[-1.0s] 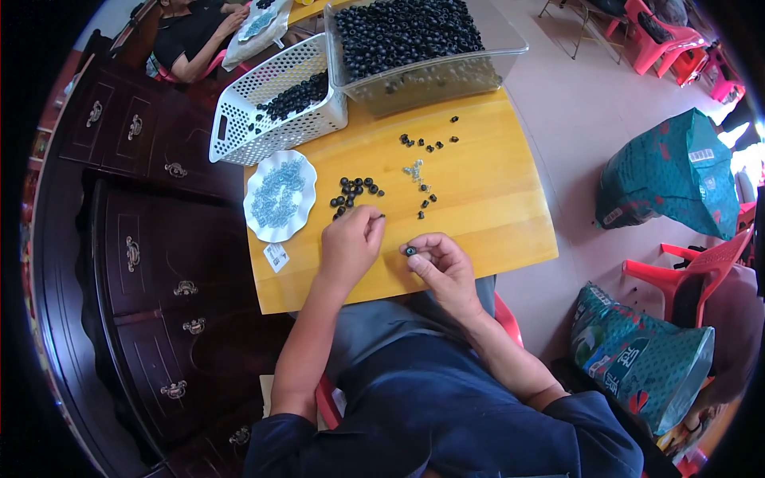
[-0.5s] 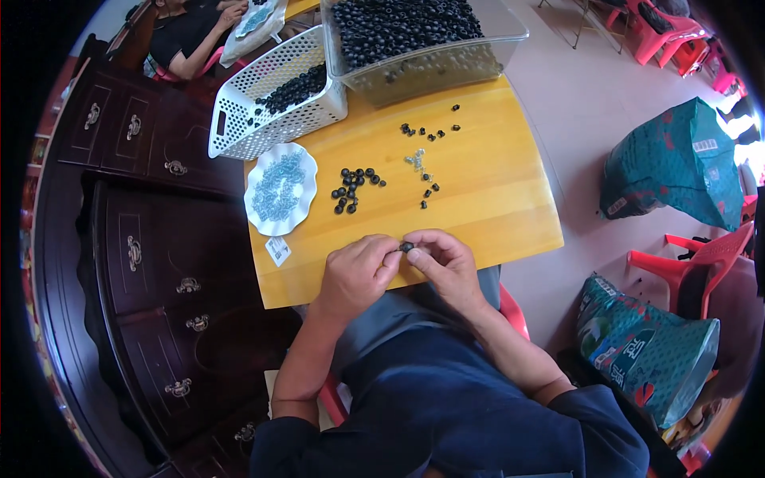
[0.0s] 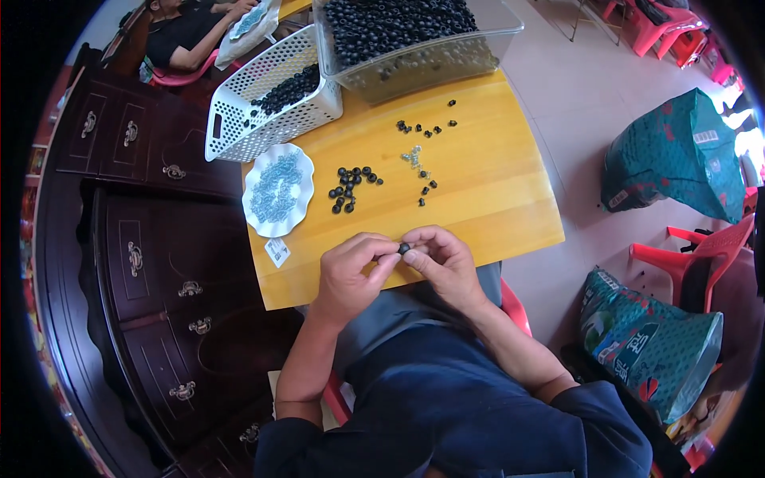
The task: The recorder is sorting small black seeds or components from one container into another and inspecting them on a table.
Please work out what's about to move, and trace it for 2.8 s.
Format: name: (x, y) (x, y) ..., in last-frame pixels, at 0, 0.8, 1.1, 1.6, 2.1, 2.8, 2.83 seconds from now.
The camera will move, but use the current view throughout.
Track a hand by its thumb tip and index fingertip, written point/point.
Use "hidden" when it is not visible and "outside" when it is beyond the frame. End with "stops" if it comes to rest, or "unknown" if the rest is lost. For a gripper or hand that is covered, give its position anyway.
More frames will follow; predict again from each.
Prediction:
round black plastic cap: (404, 249) (403, 256) (402, 256) (403, 258) (401, 268) stops
left hand: (395, 255)/(391, 249) (395, 265)/(390, 257) (392, 267)/(389, 259) (395, 267)/(390, 260) (401, 283)/(405, 259) (405, 281)/(403, 267) (405, 281)/(403, 268)
right hand: (408, 255)/(404, 240) (409, 262)/(402, 248) (408, 262)/(402, 249) (411, 258)/(402, 250) (410, 262)/(411, 252) (410, 265)/(415, 257) (411, 264)/(415, 256)

